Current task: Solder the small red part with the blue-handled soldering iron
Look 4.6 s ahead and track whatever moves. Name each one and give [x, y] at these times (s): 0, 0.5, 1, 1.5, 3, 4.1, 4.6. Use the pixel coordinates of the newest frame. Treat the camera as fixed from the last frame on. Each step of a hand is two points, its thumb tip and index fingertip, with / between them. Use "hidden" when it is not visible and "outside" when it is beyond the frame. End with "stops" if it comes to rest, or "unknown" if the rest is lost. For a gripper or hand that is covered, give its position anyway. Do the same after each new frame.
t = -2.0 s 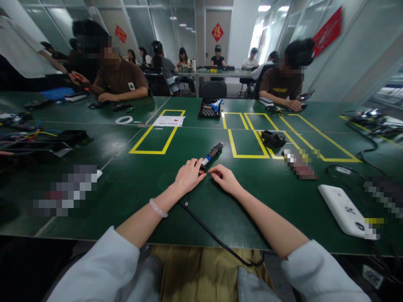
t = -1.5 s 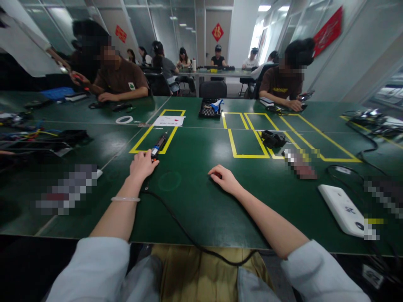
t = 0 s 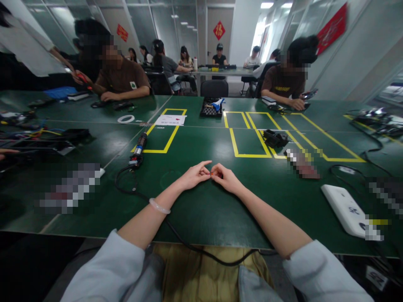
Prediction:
blue and black corded soldering iron: [139, 150] [139, 150] [139, 150] [140, 149] [213, 159] [142, 147] [139, 147]
left hand: [211, 177]/[213, 163] [211, 175]/[210, 172] [205, 167]/[204, 165] [152, 159]/[143, 158] [212, 177]/[209, 161] [148, 156]/[139, 153] [145, 155]/[142, 154]

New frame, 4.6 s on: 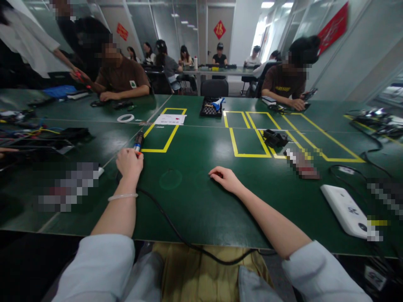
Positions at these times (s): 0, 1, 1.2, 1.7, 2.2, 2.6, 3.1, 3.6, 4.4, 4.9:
blue and black corded soldering iron: [138, 147] [136, 147] [136, 147] [136, 147] [136, 147] [136, 149] [153, 148] [201, 157] [212, 157] [197, 151]
left hand: [144, 154]/[141, 154] [206, 174]/[207, 175] [207, 176]/[207, 174] [209, 179]/[207, 175] [157, 155]/[148, 146] [146, 160]/[135, 153] [163, 160]/[154, 153] [199, 174]/[199, 159] [210, 176]/[210, 161] [195, 167]/[192, 154]

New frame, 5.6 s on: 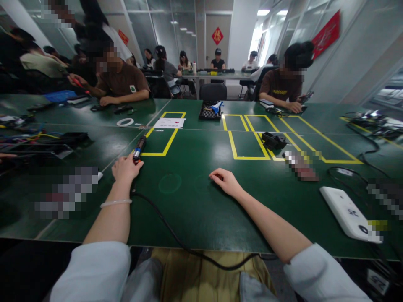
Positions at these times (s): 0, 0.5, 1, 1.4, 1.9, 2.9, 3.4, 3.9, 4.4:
blue and black corded soldering iron: [139, 151] [138, 150] [138, 153] [138, 153] [138, 153] [139, 150] [137, 151] [149, 152] [200, 157]
left hand: [144, 161]/[135, 156] [142, 157]/[138, 158] [207, 174]/[209, 170] [208, 174]/[209, 175] [210, 180]/[208, 178] [154, 159]/[141, 151] [148, 163]/[137, 159] [158, 164]/[149, 159] [199, 176]/[195, 161]

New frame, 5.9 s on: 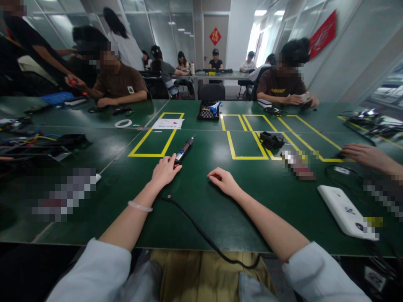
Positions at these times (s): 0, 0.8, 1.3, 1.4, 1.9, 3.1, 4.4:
blue and black corded soldering iron: [182, 154] [139, 152] [138, 155] [138, 155] [138, 155] [138, 155] [160, 153]
left hand: [181, 166]/[176, 156] [143, 162]/[137, 162] [193, 169]/[196, 167] [204, 175]/[206, 171] [208, 174]/[206, 180] [195, 168]/[195, 165] [166, 168]/[159, 160]

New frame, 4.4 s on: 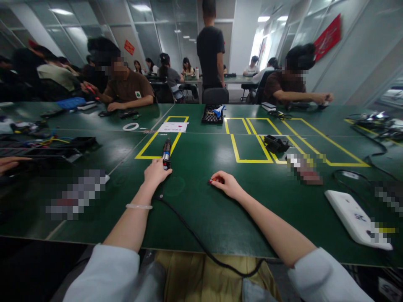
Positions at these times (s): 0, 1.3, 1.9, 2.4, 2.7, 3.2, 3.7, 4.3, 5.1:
blue and black corded soldering iron: [166, 155] [216, 163] [194, 156] [146, 154] [144, 154] [142, 156] [142, 156] [142, 156] [144, 151]
left hand: [172, 169]/[165, 162] [212, 184]/[211, 167] [190, 170]/[185, 159] [150, 163]/[142, 159] [148, 165]/[141, 160] [180, 162]/[181, 161] [215, 180]/[215, 175] [215, 180]/[212, 181] [155, 159]/[146, 153]

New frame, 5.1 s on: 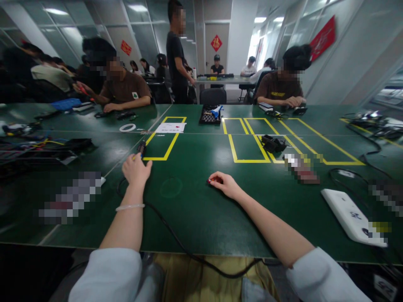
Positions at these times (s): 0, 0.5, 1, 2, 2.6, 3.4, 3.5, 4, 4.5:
blue and black corded soldering iron: [140, 153] [142, 157] [173, 157] [213, 166] [210, 164] [144, 155] stops
left hand: [152, 161]/[143, 155] [153, 168]/[142, 164] [178, 171]/[172, 162] [209, 185]/[210, 169] [208, 179]/[205, 164] [149, 163]/[141, 159] [147, 163]/[140, 159] [157, 160]/[156, 159] [213, 181]/[216, 171]

